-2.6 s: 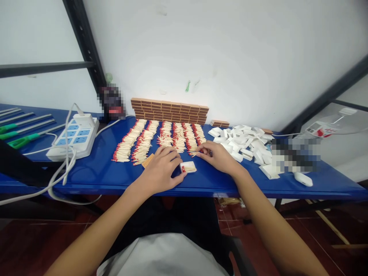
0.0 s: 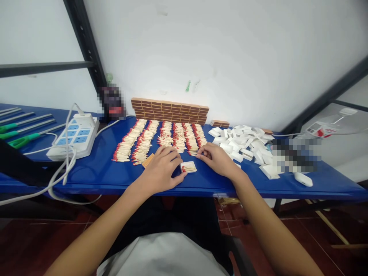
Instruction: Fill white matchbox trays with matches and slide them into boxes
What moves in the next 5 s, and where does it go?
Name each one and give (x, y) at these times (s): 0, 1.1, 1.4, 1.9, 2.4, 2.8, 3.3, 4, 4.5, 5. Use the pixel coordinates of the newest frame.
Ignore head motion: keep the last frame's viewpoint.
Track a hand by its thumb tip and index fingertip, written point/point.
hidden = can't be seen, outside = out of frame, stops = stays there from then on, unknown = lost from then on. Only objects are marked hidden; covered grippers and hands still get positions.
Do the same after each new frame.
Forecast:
red-tipped match: hidden hidden hidden hidden (194, 151) (189, 157) hidden hidden hidden hidden
red-tipped match: hidden hidden hidden hidden hidden hidden hidden hidden (193, 153) (186, 163)
right hand: (197, 154)/(199, 156) (196, 154)/(198, 156) (196, 154)/(197, 155) (192, 155)/(194, 158) (196, 151)/(195, 154) (194, 156)/(195, 159) (197, 151)/(198, 153) (196, 152)/(197, 154) (196, 151)/(197, 154) (192, 162)/(193, 166)

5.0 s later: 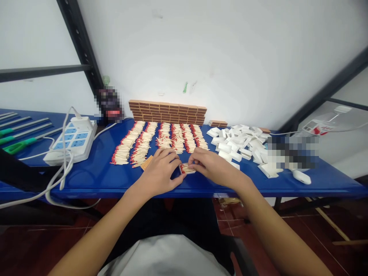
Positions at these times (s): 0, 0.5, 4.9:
right hand: (192, 163)/(192, 167) (196, 152)/(197, 155) (197, 151)/(199, 154)

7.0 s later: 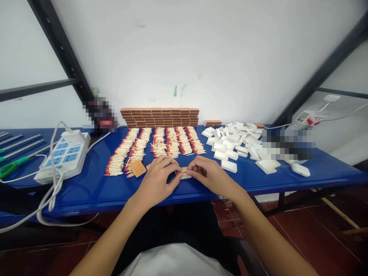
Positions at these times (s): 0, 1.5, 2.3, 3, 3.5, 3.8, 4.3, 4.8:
left hand: (181, 173)/(182, 175) (184, 181)/(183, 175) (185, 180)/(183, 175) (185, 180)/(182, 175) (185, 180)/(183, 175) stops
right hand: (188, 171)/(190, 173) (196, 167)/(199, 172) (187, 171)/(189, 173) (186, 171)/(189, 173) (191, 155)/(192, 158) (189, 154)/(188, 156) (190, 155)/(190, 157) (187, 163)/(188, 166)

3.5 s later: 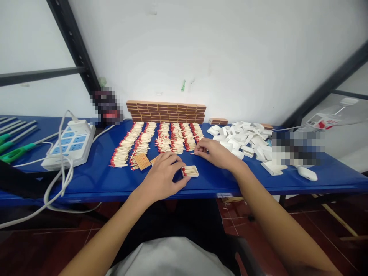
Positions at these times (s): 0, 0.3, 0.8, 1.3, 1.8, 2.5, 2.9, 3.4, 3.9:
right hand: (196, 152)/(196, 154) (193, 150)/(193, 152) (194, 151)/(195, 154) (192, 159)/(192, 162) (195, 151)/(195, 154) (196, 151)/(197, 154) (189, 163)/(192, 166) (189, 165)/(187, 169) (188, 167)/(187, 169)

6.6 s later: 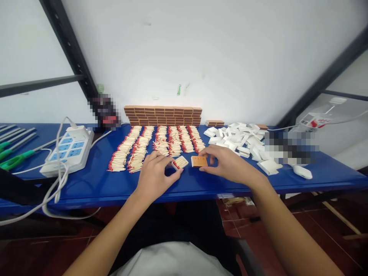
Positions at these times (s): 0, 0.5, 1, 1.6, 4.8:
white matchbox tray: (180, 163) (183, 165) (180, 169) (182, 183) hidden
orange matchbox sleeve: (199, 161) (196, 162) (188, 168) (185, 177) (220, 120)
left hand: (181, 168)/(176, 165) (183, 172)/(180, 163) (186, 179)/(183, 165) (189, 200)/(180, 171) unknown
right hand: (202, 168)/(201, 159) (198, 169)/(196, 160) (190, 176)/(188, 163) (190, 193)/(182, 171) (221, 125)/(225, 127)

